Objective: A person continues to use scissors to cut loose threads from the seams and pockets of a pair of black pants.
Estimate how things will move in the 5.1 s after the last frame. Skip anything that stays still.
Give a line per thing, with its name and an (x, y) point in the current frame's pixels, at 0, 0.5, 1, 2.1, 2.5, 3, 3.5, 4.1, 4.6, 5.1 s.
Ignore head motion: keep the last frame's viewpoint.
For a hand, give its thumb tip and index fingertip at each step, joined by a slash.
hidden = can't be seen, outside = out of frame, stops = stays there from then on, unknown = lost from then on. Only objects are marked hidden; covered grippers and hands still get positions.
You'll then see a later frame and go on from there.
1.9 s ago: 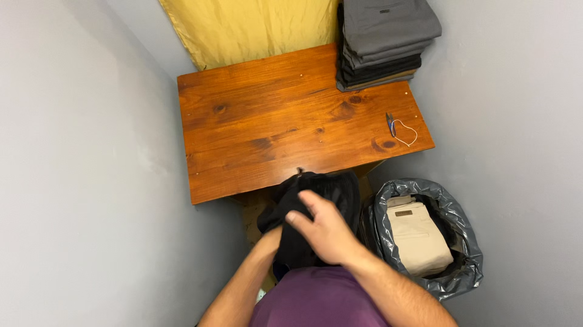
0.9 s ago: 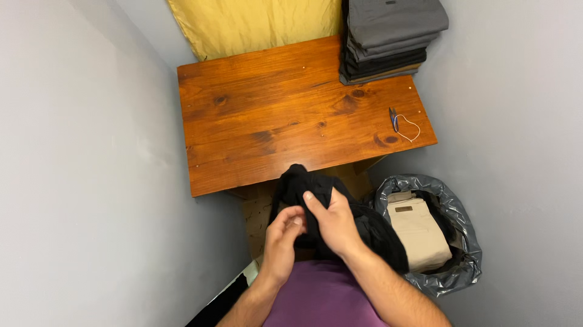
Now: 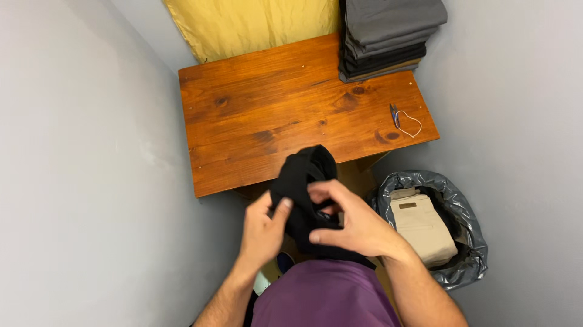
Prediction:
black pants: (305, 200) (317, 194) (326, 212) (304, 208) (266, 203) (305, 195) (319, 197) (309, 174) (293, 178) (305, 180)
left hand: (291, 204)/(298, 196) (304, 228)/(312, 219) (292, 212)/(287, 202) (250, 225)/(254, 203) (177, 203)/(191, 194) (221, 219)/(243, 203) (242, 222)/(257, 226) (209, 179)/(221, 171) (160, 188)/(146, 199) (196, 201)/(144, 204)
right hand: (313, 236)/(310, 197) (320, 199)/(314, 197) (305, 207)/(306, 214) (324, 185)/(323, 181) (337, 228)/(356, 216) (366, 193)/(379, 185) (370, 176)/(383, 168) (403, 155)/(415, 145) (400, 166)/(427, 157) (405, 130)/(415, 137)

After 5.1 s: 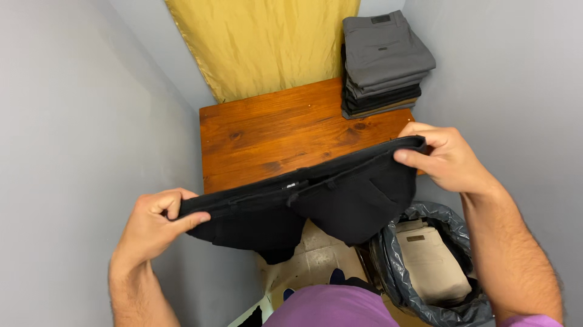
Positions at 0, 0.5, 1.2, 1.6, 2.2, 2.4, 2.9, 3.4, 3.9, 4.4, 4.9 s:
black pants: (305, 200) (291, 177) (279, 190) (263, 227) (233, 213) (231, 197) (266, 172) (281, 139) (293, 146) (299, 148) (297, 152)
left hand: (207, 220)/(160, 220) (272, 197)/(258, 219) (271, 235)/(263, 216) (215, 245)/(208, 241) (130, 245)/(114, 241) (131, 224)/(116, 220) (174, 161)/(166, 155) (216, 80)/(211, 71) (287, 122)/(282, 103) (294, 112)/(286, 100) (264, 162)/(257, 157)
right hand: (396, 156)/(405, 162) (319, 208)/(303, 193) (335, 262)/(281, 200) (319, 196)/(301, 209) (316, 205)/(311, 186) (325, 208)/(324, 182) (340, 198)/(344, 197) (329, 152)/(341, 157) (283, 172)/(292, 148) (274, 186)/(286, 154) (288, 181)/(297, 165)

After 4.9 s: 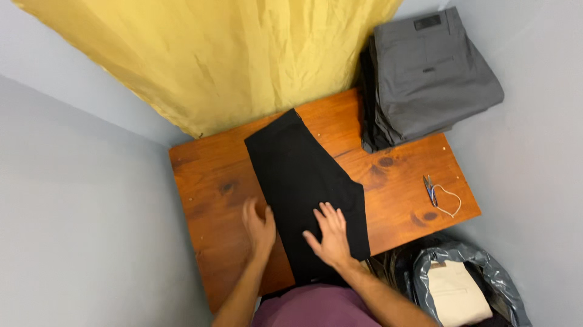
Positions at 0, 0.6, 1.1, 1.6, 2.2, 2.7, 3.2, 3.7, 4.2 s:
black pants: (310, 195) (313, 202) (313, 216) (326, 242) (333, 263) (326, 252) (328, 250) (338, 279) (309, 207)
left hand: (268, 210)/(257, 200) (325, 272)/(310, 262) (333, 311)/(330, 305) outside outside outside outside outside/(296, 291) (291, 236)/(284, 231)
right hand: (304, 237)/(312, 213) (340, 268)/(345, 243) (354, 300)/(351, 291) outside outside outside outside (399, 252)/(380, 239) (324, 208)/(337, 192)

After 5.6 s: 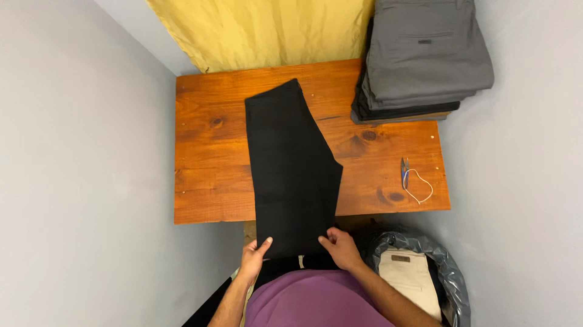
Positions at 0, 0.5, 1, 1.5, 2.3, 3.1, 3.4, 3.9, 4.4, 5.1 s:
black pants: (293, 177) (293, 177) (289, 179) (288, 173) (287, 174) (286, 175) (287, 166) (285, 173) (289, 170) (291, 171)
left hand: (273, 241)/(275, 240) (273, 242)/(270, 232) (273, 167)/(274, 163) (269, 140)/(268, 135) (274, 168)/(275, 161) (258, 154)/(259, 156) (289, 172)/(293, 170) (216, 140)/(184, 132) (266, 163)/(269, 159) (272, 166)/(287, 159)
right hand: (319, 242)/(327, 246) (298, 220)/(301, 208) (302, 169)/(310, 167) (304, 139)/(306, 134) (304, 165)/(312, 152) (301, 170)/(309, 155) (298, 169)/(304, 153) (302, 171)/(310, 156) (318, 182)/(326, 167) (320, 175)/(321, 168)

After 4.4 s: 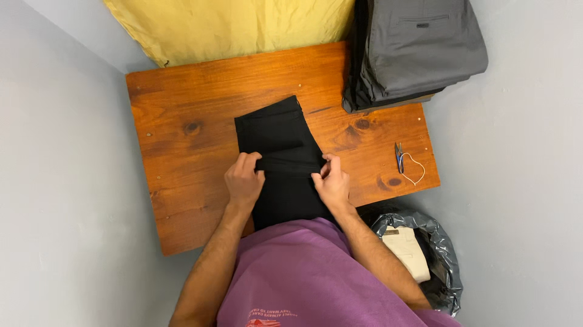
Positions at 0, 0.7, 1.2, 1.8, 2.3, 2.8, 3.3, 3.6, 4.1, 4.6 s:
left hand: (258, 164)/(263, 160) (267, 168)/(284, 158) (272, 145)/(285, 136) (276, 154)/(295, 144) (277, 139)/(277, 123) (284, 130)/(284, 119) (251, 150)/(248, 123) (253, 204)/(258, 172) (255, 178)/(246, 174) (256, 140)/(244, 127)
right hand: (315, 175)/(322, 159) (317, 169)/(319, 162) (281, 168)/(286, 154) (299, 172)/(306, 178) (293, 155)/(297, 157) (294, 159)/(295, 159) (318, 204)/(300, 172) (306, 189)/(299, 174) (310, 168)/(315, 171) (326, 230)/(337, 221)

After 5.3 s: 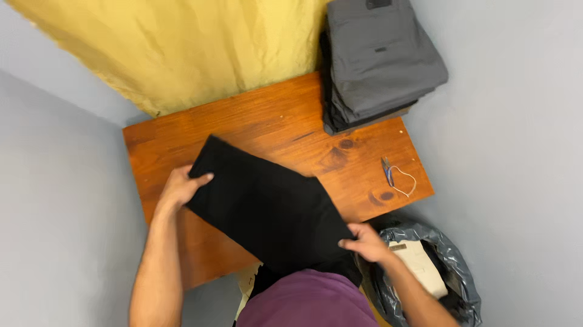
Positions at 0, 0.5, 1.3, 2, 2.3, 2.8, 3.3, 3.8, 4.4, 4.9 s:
black pants: (273, 211) (273, 208) (270, 209) (269, 205) (271, 208) (298, 197) (282, 194) (272, 199) (275, 196) (272, 190)
left hand: (217, 178)/(211, 176) (189, 234)/(193, 238) (180, 238)/(190, 236) (257, 206)/(234, 183) (220, 201)/(187, 187) (305, 201)/(292, 176) (238, 202)/(251, 199) (233, 208)/(235, 207) (272, 208)/(251, 186) (245, 224)/(221, 221)
right hand: (335, 246)/(336, 240) (328, 189)/(327, 170) (343, 188)/(340, 179) (304, 215)/(310, 186) (323, 201)/(340, 176) (371, 182)/(373, 167) (248, 218)/(249, 190) (270, 218)/(274, 188) (280, 175)/(288, 147) (265, 251)/(261, 213)

